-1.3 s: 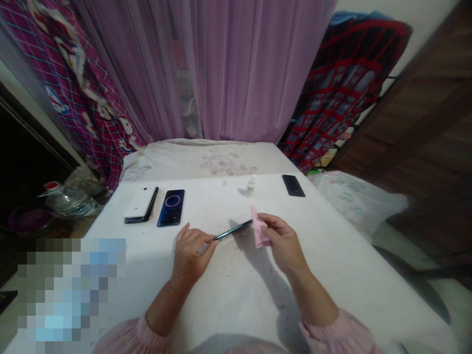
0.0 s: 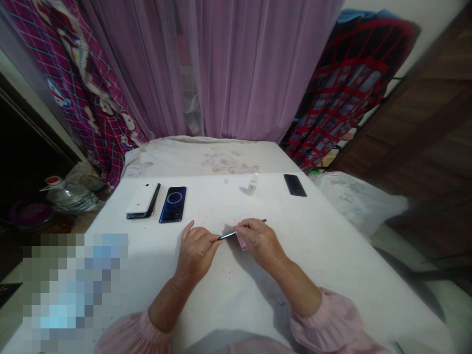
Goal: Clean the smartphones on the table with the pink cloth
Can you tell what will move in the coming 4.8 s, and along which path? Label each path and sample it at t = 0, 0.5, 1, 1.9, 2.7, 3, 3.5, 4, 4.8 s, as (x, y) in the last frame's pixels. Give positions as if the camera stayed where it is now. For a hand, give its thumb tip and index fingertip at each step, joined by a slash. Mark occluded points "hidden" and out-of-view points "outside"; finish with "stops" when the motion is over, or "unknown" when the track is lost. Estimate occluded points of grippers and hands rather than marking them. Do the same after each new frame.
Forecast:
black smartphone with teal edges: (232, 234) (232, 232) (233, 231) (243, 220) (242, 221) (242, 218) (245, 226) (251, 225) (252, 225)
pink cloth: (241, 239) (230, 242) (252, 232) (255, 227) (251, 229) (258, 215) (256, 220) (269, 219) (273, 221)
left hand: (218, 238)/(219, 240) (217, 238)/(218, 241) (217, 236)/(217, 240) (243, 224)/(243, 222) (237, 218)/(238, 220) (235, 216)/(238, 216) (239, 216)/(242, 214) (243, 216)/(244, 217) (243, 218)/(244, 220)
right hand: (240, 231)/(234, 240) (226, 234)/(223, 243) (250, 224)/(242, 225) (253, 218)/(247, 213) (253, 219)/(248, 213) (262, 210)/(252, 200) (253, 213)/(243, 209) (264, 209)/(254, 205) (266, 210)/(255, 207)

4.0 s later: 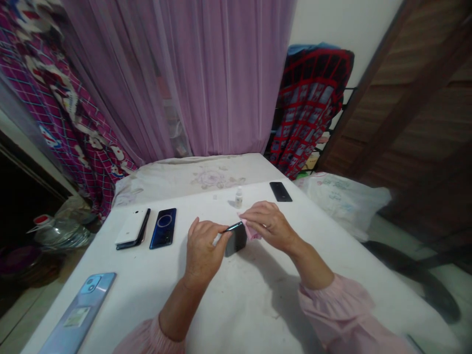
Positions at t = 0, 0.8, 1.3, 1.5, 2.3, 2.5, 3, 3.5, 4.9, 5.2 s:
black smartphone with teal edges: (235, 239) (236, 239) (235, 239) (233, 237) (207, 244) (209, 251) (217, 254) (206, 257) (240, 237) (216, 248)
pink cloth: (251, 230) (255, 232) (249, 232) (254, 233) (218, 252) (224, 254) (234, 255) (212, 260) (208, 256) (233, 247)
left hand: (227, 231)/(228, 232) (227, 233)/(229, 235) (227, 233)/(228, 234) (221, 233)/(222, 235) (204, 244)/(205, 243) (198, 252)/(199, 254) (202, 264)/(205, 261) (201, 259)/(205, 258) (199, 256)/(202, 258) (200, 255)/(202, 258)
right hand: (246, 222)/(237, 218) (247, 222)/(238, 220) (242, 225)/(234, 223) (249, 223)/(239, 220) (214, 241)/(206, 236) (220, 246)/(212, 242) (228, 248)/(222, 247) (207, 256)/(206, 258) (203, 255)/(206, 256) (228, 240)/(225, 239)

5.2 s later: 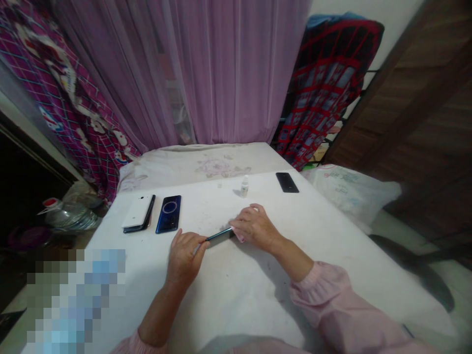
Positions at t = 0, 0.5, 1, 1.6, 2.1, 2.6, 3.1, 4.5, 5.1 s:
black smartphone with teal edges: (221, 235) (226, 233) (232, 229) (229, 236) (231, 229) (239, 241) (213, 244) (287, 181) (286, 177)
pink cloth: (238, 234) (252, 228) (250, 216) (232, 225) (252, 220) (254, 225) stops
left hand: (205, 241)/(207, 243) (204, 240)/(205, 242) (213, 238)/(216, 237) (222, 226)/(222, 230) (218, 228)/(218, 233) (221, 246)/(225, 246) (192, 246)/(199, 237) (205, 229)/(205, 221) (203, 221)/(204, 215)
right hand: (233, 227)/(230, 227) (250, 218)/(243, 214) (247, 208)/(239, 207) (228, 220)/(219, 217) (248, 216)/(240, 215) (267, 220)/(261, 214) (229, 246)/(220, 235) (293, 180)/(292, 183) (282, 183)/(291, 182)

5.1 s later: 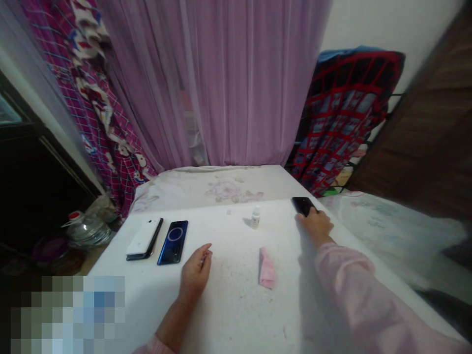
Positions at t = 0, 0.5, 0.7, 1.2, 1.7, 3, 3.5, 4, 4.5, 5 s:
pink cloth: (266, 269) (266, 269) (266, 269) (263, 276) (273, 268) (252, 269) (243, 264) (215, 263) (209, 257) (211, 258)
blue smartphone with a ring on its back: (173, 242) (173, 242) (174, 243) (172, 234) (210, 262) (244, 284) stops
small white spray bottle: (255, 216) (255, 216) (255, 216) (255, 216) (255, 216) (255, 216) (255, 216) (255, 216) (262, 212) (261, 237)
left hand: (208, 254)/(210, 246) (180, 254)/(165, 243) (179, 252)/(167, 242) (168, 247)/(168, 239) (193, 258)/(200, 252) (249, 264)/(248, 259) (246, 273)/(243, 252) (210, 248)/(212, 245) (204, 250)/(205, 242) (203, 249)/(210, 239)
right hand: (299, 213)/(310, 211) (298, 213)/(306, 208) (303, 219)/(308, 212) (257, 282)/(253, 258) (274, 253)/(271, 258) (268, 267)/(260, 250) (248, 263)/(246, 247) (255, 224)/(261, 207) (256, 216)/(261, 199) (258, 219)/(251, 210)

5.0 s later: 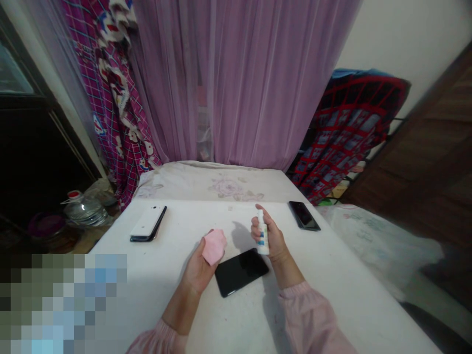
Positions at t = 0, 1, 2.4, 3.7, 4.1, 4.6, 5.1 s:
pink cloth: (214, 247) (233, 267) (197, 236) (205, 250) (223, 261) (231, 254) (231, 263)
small white spray bottle: (263, 233) (234, 234) (242, 223) (260, 226) stops
left hand: (206, 238)/(212, 231) (236, 251)/(240, 248) (183, 228)/(196, 222) (194, 236)/(208, 234) (214, 245)/(226, 245) (226, 254)/(225, 254) (228, 258)/(227, 257)
right hand: (263, 216)/(256, 207) (234, 226)/(233, 210) (236, 224)/(239, 207) (260, 227)/(271, 212) (236, 255)/(232, 255) (240, 253)/(237, 256) (236, 261)/(233, 264)

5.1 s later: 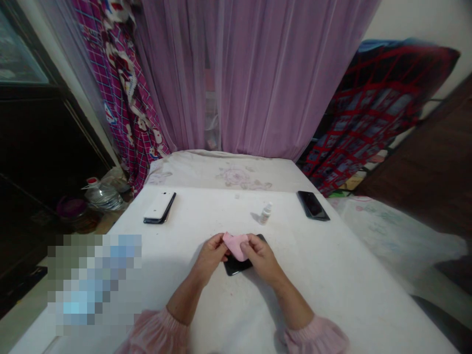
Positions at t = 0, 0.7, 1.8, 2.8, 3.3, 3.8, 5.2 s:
pink cloth: (236, 246) (258, 243) (259, 241) (240, 240) (258, 244) (270, 250) (270, 249)
left hand: (233, 241)/(233, 240) (236, 256)/(230, 237) (233, 268)/(231, 242) (230, 266)/(228, 240) (230, 265)/(227, 239) (227, 265)/(227, 239) (225, 262)/(226, 235)
right hand: (241, 244)/(238, 246) (262, 238)/(263, 229) (259, 247)/(251, 241) (241, 247)/(234, 242) (260, 258)/(251, 250) (273, 263)/(263, 253) (274, 262)/(262, 254)

